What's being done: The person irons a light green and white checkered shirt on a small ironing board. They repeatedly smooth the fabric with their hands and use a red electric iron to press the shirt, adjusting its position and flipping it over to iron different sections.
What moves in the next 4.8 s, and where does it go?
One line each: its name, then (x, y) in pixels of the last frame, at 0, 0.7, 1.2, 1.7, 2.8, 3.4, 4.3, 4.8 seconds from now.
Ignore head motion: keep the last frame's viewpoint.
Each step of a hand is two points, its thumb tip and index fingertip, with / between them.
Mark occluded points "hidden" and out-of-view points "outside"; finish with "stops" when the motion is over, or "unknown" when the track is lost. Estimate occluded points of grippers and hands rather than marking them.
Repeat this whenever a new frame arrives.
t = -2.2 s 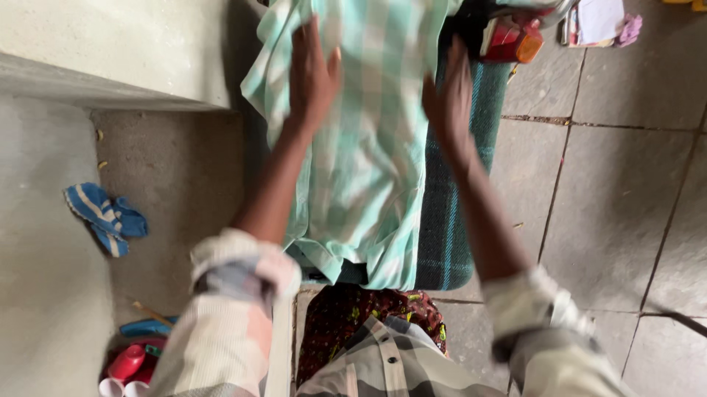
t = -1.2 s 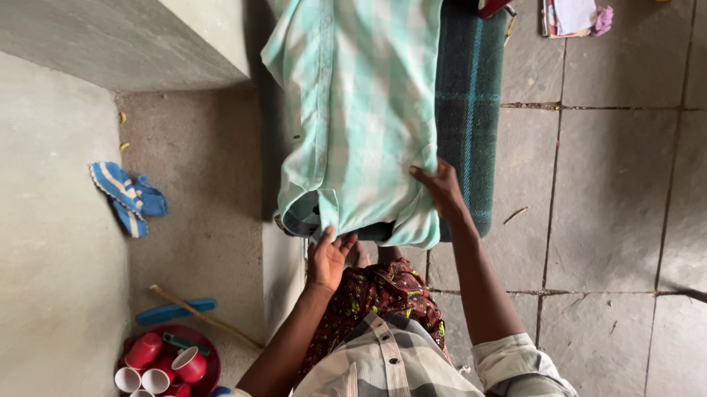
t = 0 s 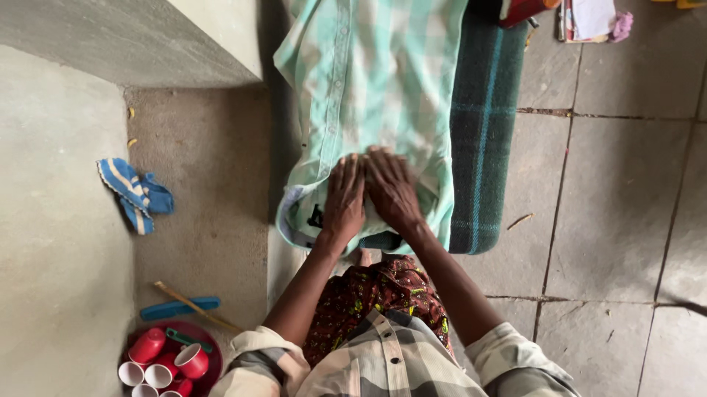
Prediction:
red electric iron: (525, 9) (525, 9) outside (492, 62) (350, 160) (356, 173) (415, 132) (429, 116)
left hand: (355, 195)/(354, 163) (381, 123)/(378, 92) (441, 194)/(439, 160) (423, 224)/(426, 194) (326, 227)/(322, 224) (327, 206)/(326, 206) (377, 177)/(372, 155) (386, 171)/(368, 136)
right hand: (373, 179)/(373, 149) (421, 126)/(437, 96) (510, 24)/(543, 22) (518, 38)/(509, 43) (344, 137)/(360, 146) (349, 151)/(368, 157) (415, 105)/(431, 119) (433, 94)/(443, 110)

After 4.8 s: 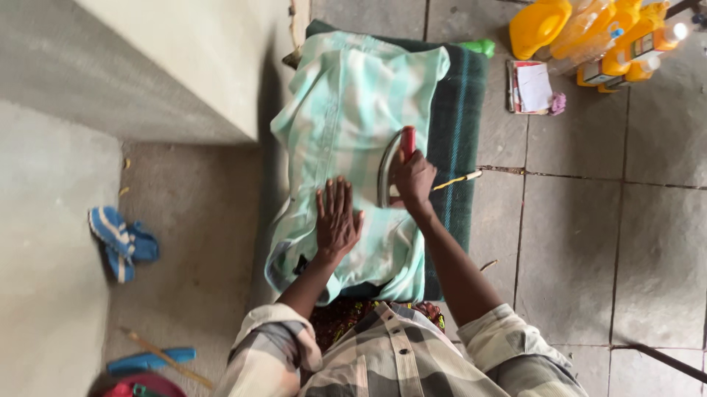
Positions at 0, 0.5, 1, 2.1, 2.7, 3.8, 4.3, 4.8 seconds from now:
red electric iron: (398, 168) (392, 181) (337, 227) (374, 231) (388, 203) (347, 248) (344, 205) (363, 223)
left hand: (363, 213)/(347, 184) (353, 209)/(348, 185) (324, 224)/(323, 208) (324, 230)/(328, 218) (336, 210)/(343, 185) (308, 220)/(317, 198) (310, 212)/(307, 195) (309, 211)/(309, 197)
right hand: (399, 150)/(409, 162) (393, 160)/(401, 173) (339, 191)/(352, 203) (379, 192)/(387, 207) (393, 165)/(399, 180) (351, 207)/(358, 217) (343, 171)/(355, 180) (368, 193)/(374, 202)

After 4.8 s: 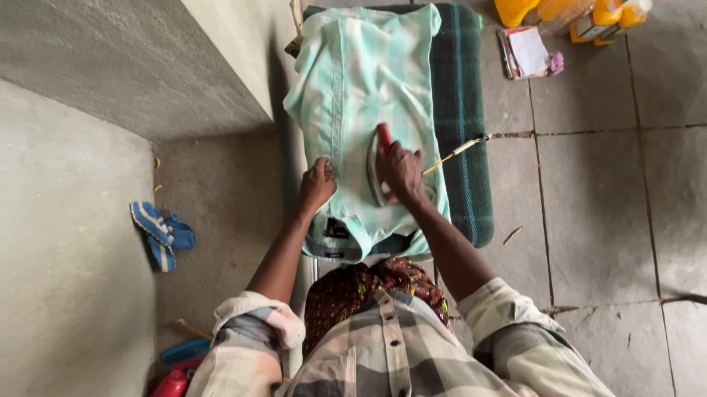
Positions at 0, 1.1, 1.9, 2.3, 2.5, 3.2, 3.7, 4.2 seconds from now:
light green and white checkered shirt: (370, 130) (370, 130) (370, 130) (360, 138) (360, 139) (388, 172) (407, 180) (405, 165)
red electric iron: (382, 165) (468, 12) (467, 53) (465, 56) (458, 52) stops
left hand: (331, 178)/(330, 164) (405, 144)/(390, 114) (414, 187)/(397, 167) (388, 241)/(382, 222) (373, 233)/(376, 224) (457, 290)/(464, 292) (371, 212)/(355, 194) (332, 219)/(330, 204)
right hand: (384, 149)/(390, 160) (471, 30)/(483, 24) (455, 78)/(465, 69) (453, 86)/(484, 70) (448, 121)/(452, 121) (486, 219)/(484, 221) (495, 263)/(490, 263) (492, 216)/(487, 224)

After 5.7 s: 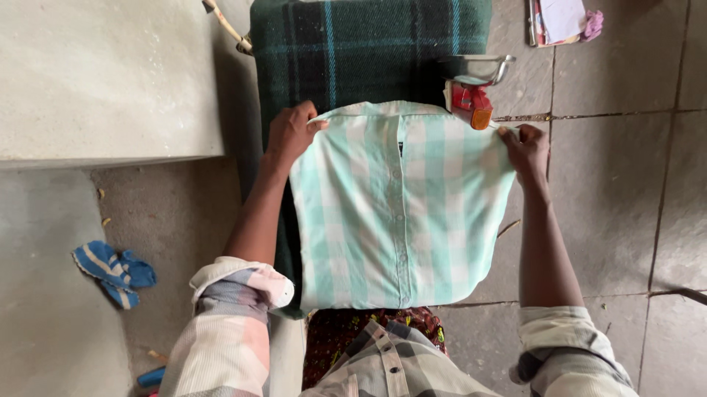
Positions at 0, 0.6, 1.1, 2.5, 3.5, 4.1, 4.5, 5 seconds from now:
light green and white checkered shirt: (400, 215) (388, 219) (387, 212) (385, 216) (391, 220) stops
red electric iron: (473, 88) (473, 88) (473, 88) (473, 88) (487, 71) (405, 224) (363, 204) (345, 167)
left hand: (327, 122)/(309, 120) (302, 135)/(289, 142) (301, 107)/(284, 110) (333, 139)/(309, 111) (401, 174)/(383, 131) (334, 215)/(336, 191) (306, 232)/(285, 209) (293, 232)/(274, 210)
right hand: (506, 129)/(514, 140) (388, 121)/(389, 100) (394, 94)/(395, 93) (362, 223)/(355, 196) (476, 96)/(501, 84) (415, 200)/(431, 206) (363, 180)/(380, 188) (346, 142)/(362, 151)

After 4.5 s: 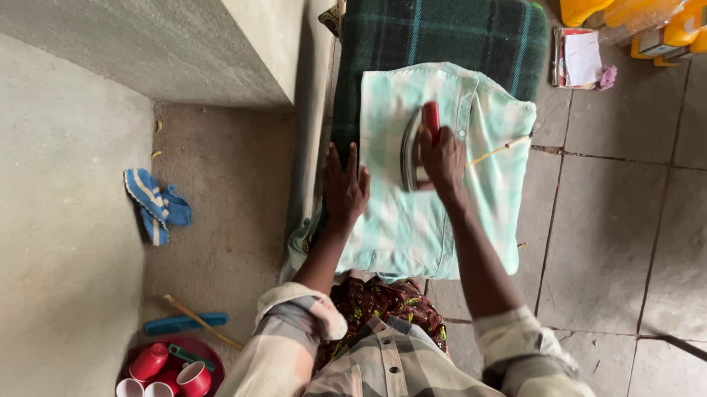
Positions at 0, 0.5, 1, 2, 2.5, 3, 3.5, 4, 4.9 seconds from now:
red electric iron: (421, 149) (406, 119) (391, 90) (370, 121) (423, 97) (434, 97) (419, 150) (411, 194) (364, 218)
left hand: (365, 168)/(352, 144) (354, 165)/(345, 140) (350, 167)/(342, 144) (336, 166)/(329, 147) (341, 164)/(331, 144) (394, 163)/(379, 132) (371, 183)/(367, 153) (363, 237)/(342, 201) (322, 225)/(342, 200)
right hand: (424, 127)/(435, 140) (413, 97)/(422, 111) (395, 64)/(403, 76) (373, 101)/(387, 114) (430, 77)/(435, 92) (438, 72)/(447, 85) (423, 127)/(433, 141) (415, 169)/(425, 181) (366, 194)/(376, 205)

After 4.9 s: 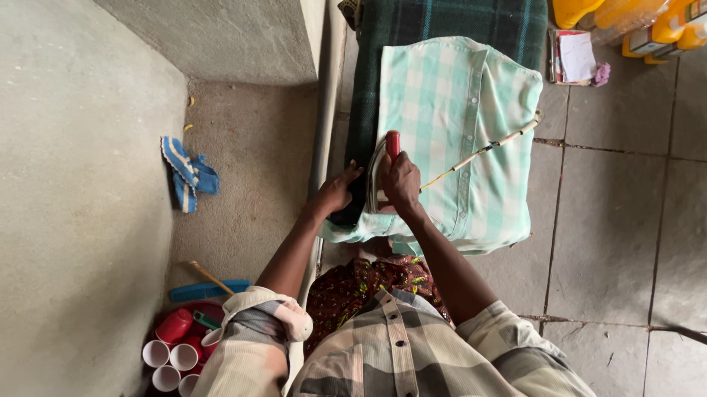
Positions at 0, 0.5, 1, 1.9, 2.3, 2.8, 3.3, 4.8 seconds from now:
red electric iron: (384, 174) (411, 153) (437, 140) (433, 85) outside (514, 34) stops
left hand: (341, 192)/(360, 167) (357, 173)/(359, 162) (405, 144)/(395, 117) (425, 130)/(401, 102) (430, 128)/(405, 96) (430, 127)/(410, 98) (427, 131)/(410, 103) (445, 129)/(435, 92)
right hand: (386, 154)/(395, 166) (412, 130)/(422, 138) (441, 117)/(450, 128) (437, 60)/(446, 71) outside (502, 50)/(521, 37) (507, 72)/(511, 71) (423, 288)/(418, 292)

